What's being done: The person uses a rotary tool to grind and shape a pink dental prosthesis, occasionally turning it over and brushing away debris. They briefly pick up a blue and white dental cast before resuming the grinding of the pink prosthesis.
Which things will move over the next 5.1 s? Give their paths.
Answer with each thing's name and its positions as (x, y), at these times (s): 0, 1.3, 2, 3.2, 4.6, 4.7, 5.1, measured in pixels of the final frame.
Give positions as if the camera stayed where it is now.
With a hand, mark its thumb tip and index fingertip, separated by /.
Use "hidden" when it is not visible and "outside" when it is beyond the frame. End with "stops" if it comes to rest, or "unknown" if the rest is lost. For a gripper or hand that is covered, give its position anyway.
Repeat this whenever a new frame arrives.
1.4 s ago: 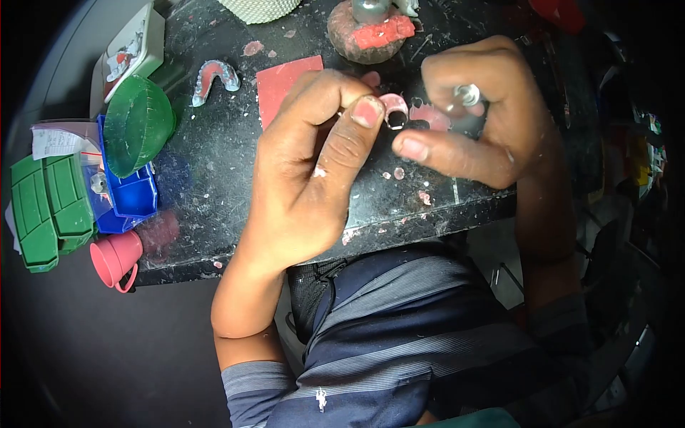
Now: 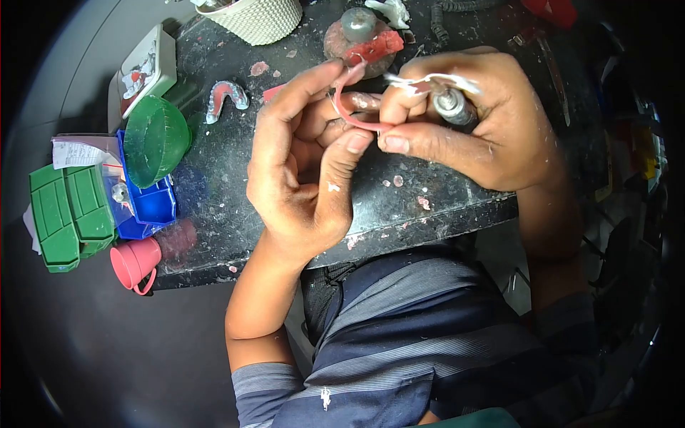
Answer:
pink partial denture with wire clasps: (341, 107) (376, 138) (359, 108) (361, 115) (358, 115) (360, 117) (367, 121)
handheld rotary grinding tool: (453, 106) (424, 119) (446, 75) (413, 119) (411, 121) (409, 121) (412, 126)
left hand: (367, 129)/(322, 62) (407, 167)/(376, 86) (406, 163)/(324, 52) (385, 144)/(359, 68) (383, 151)/(361, 78) (384, 152)/(365, 80) (391, 160)/(372, 86)
right hand: (393, 143)/(399, 131) (392, 207)/(399, 128) (430, 100)/(428, 108) (381, 176)/(409, 121) (373, 177)/(418, 130) (372, 179)/(419, 131) (360, 199)/(410, 132)

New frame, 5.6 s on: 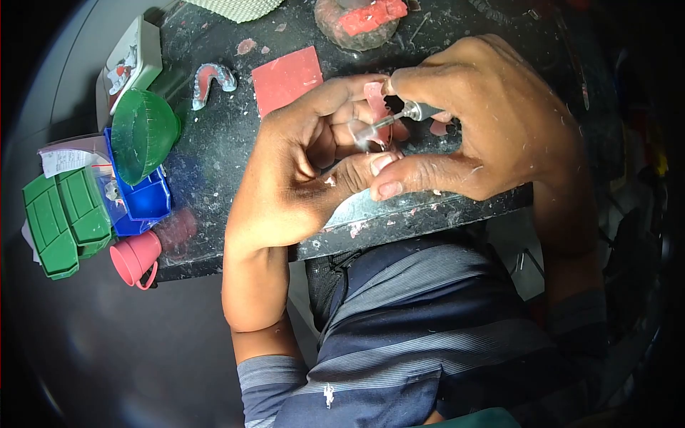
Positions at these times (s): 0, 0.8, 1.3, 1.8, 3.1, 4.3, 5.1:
pink partial denture with wire clasps: (379, 112) (365, 94) (359, 92) (363, 95) (372, 95) (361, 76) (368, 103)
handheld rotary grinding tool: (422, 109) (423, 101) (421, 103) (423, 110) (418, 103) (424, 71) (419, 87)
left hand: (388, 162)/(383, 83) (395, 145)/(367, 59) (380, 122)/(358, 36) (385, 126)/(366, 43) (387, 134)/(374, 49) (389, 140)/(350, 26) (394, 151)/(382, 79)
right hand: (394, 241)/(399, 126) (396, 188)/(422, 114) (379, 172)/(424, 115) (382, 167)/(416, 99) (384, 165)/(412, 104) (376, 154)/(442, 99) (396, 152)/(424, 80)

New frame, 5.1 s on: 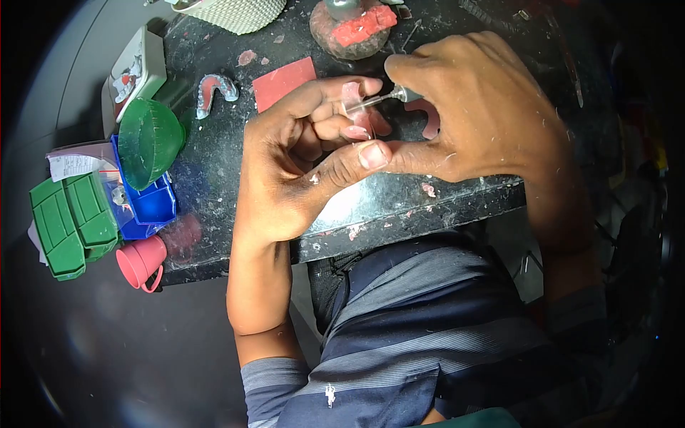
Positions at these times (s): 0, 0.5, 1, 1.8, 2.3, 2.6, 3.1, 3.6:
pink partial denture with wire clasps: (359, 110) (355, 108) (347, 101) (351, 161) (365, 181) (368, 193) (364, 197) (375, 198)
handheld rotary grinding tool: (408, 93) (402, 86) (404, 99) (399, 140) (401, 157) (410, 166) stops
left hand: (384, 154)/(371, 87) (388, 147)/(369, 81) (378, 128)/(367, 77) (317, 118)/(364, 115) (354, 155)/(376, 121) (365, 168)/(380, 125) (371, 165)/(383, 125) (369, 186)/(373, 98)
right hand: (388, 156)/(412, 86) (389, 144)/(406, 85) (377, 151)/(406, 89) (382, 196)/(408, 137) (396, 225)/(420, 152) (385, 247)/(410, 163) (404, 221)/(419, 155) (398, 217)/(423, 151)

